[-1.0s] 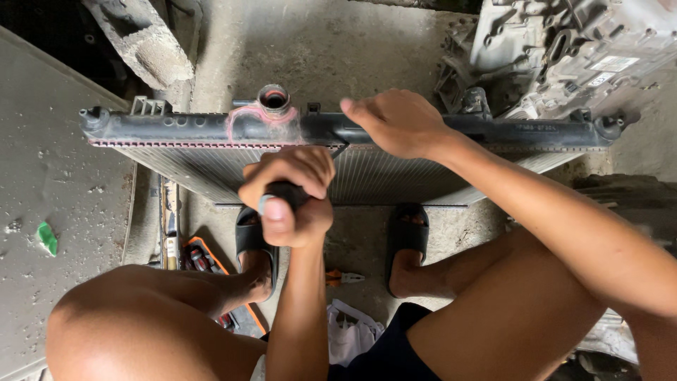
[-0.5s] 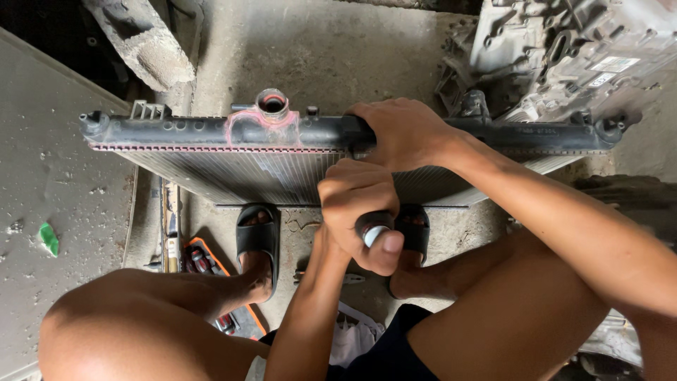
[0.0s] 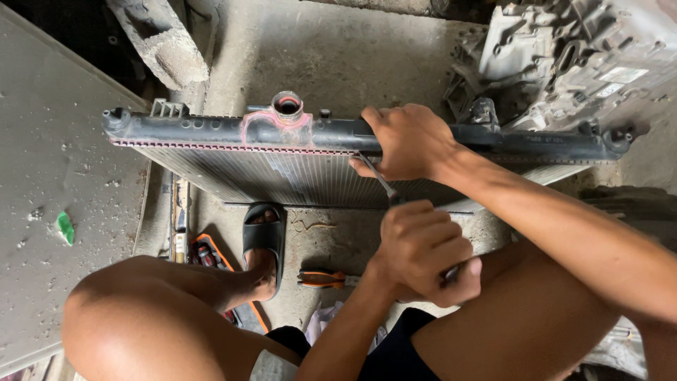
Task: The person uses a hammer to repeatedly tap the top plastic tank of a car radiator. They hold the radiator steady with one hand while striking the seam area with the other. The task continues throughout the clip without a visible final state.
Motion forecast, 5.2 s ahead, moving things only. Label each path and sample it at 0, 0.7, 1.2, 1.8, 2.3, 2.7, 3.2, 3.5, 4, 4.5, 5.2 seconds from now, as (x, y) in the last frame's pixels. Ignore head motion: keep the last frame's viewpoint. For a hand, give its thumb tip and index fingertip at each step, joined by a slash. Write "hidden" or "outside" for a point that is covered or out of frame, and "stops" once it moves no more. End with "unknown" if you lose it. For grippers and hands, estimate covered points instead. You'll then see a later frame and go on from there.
flathead screwdriver with red and black handle: (410, 219) (394, 216) (395, 207) (391, 114) (391, 79) (369, 120) (312, 95) (315, 126) (347, 141) (369, 164) (391, 131)
left hand: (473, 259)/(447, 260) (447, 254)/(435, 260) (439, 211)/(431, 219) (422, 72)/(411, 101) (423, 25)/(411, 59) (392, 94)/(388, 112) (354, 34)/(336, 70) (338, 47)/(333, 71) (392, 96)/(380, 138) (394, 124)/(379, 163) (430, 82)/(413, 119)
right hand: (353, 164)/(377, 128) (355, 162)/(383, 130) (356, 158)/(387, 131) (373, 142)/(378, 130) (369, 152)/(374, 132) (375, 177)/(386, 156) (378, 157)/(389, 106) (396, 150)/(408, 116) (390, 174)/(375, 129) (387, 170)/(393, 138) (384, 151)/(399, 148)

